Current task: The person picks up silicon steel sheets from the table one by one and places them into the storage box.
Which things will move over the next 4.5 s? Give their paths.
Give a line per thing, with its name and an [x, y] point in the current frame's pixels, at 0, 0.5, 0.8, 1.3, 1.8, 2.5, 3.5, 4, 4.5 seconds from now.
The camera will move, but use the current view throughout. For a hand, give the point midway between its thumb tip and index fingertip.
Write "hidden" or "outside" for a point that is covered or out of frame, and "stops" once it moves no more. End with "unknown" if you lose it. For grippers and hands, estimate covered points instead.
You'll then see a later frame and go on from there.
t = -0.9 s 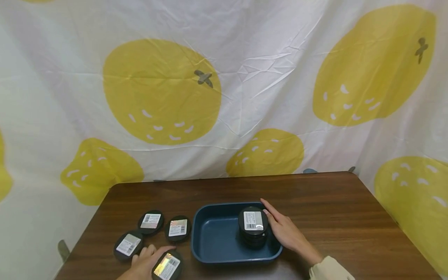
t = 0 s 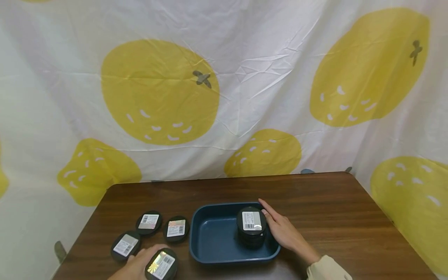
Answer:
black round disc with label: [162, 265] [161, 260] [162, 256] [167, 246] [182, 237] [197, 229] [210, 226] [217, 229] [219, 230]
left hand: [174, 257] [174, 250] [174, 248] [181, 238] [194, 231] [208, 224] [219, 221] [225, 224] [226, 224]

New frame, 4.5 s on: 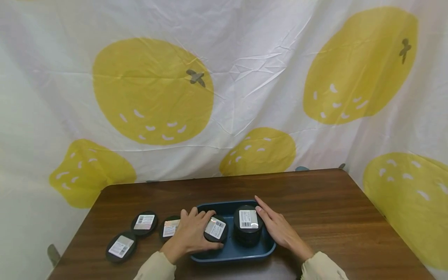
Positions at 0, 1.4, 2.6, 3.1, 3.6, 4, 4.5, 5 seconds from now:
left hand: [222, 223] [221, 228] [222, 221] [212, 213] [189, 212] [171, 216] [146, 221] [131, 229]

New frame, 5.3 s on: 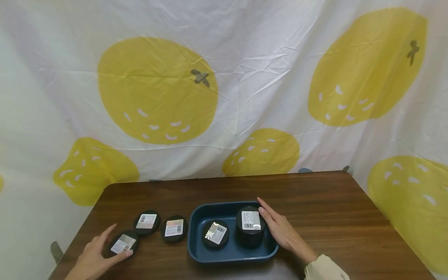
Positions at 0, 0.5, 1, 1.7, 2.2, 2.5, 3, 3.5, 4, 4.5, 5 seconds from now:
black round disc with label: [123, 245] [123, 245] [125, 245] [123, 245] [122, 244] [121, 244] [119, 240] [121, 236] [127, 233] [132, 229] [140, 227]
left hand: [131, 231] [132, 237] [137, 237] [136, 239] [135, 237] [134, 237] [132, 232] [135, 227] [140, 225] [146, 222] [153, 219]

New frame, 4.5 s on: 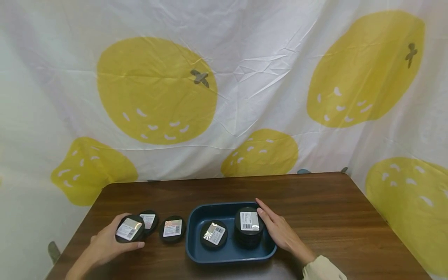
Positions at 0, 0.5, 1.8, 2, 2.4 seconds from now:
black round disc with label: [130, 229] [138, 227] [154, 220] [160, 219] [172, 217]
left hand: [144, 222] [151, 219] [168, 214] [173, 212] [186, 211]

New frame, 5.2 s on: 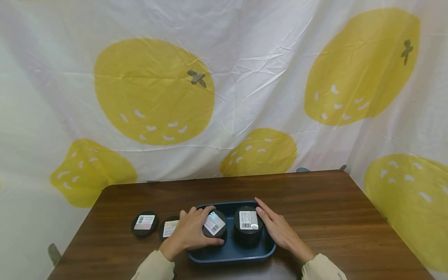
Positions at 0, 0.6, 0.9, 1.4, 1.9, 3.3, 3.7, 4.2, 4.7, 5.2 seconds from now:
left hand: [222, 219] [222, 221] [222, 222] [222, 223] [222, 224] [223, 222] [220, 218] [201, 210] [186, 214] [177, 222]

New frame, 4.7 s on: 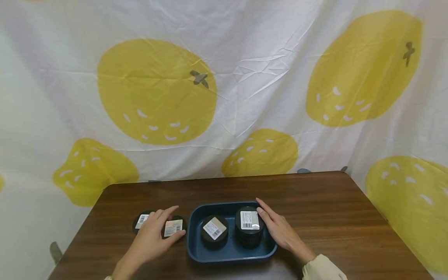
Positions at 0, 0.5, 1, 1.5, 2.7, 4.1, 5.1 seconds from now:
left hand: [187, 214] [178, 221] [175, 226] [179, 226] [185, 224] [183, 222] [179, 216]

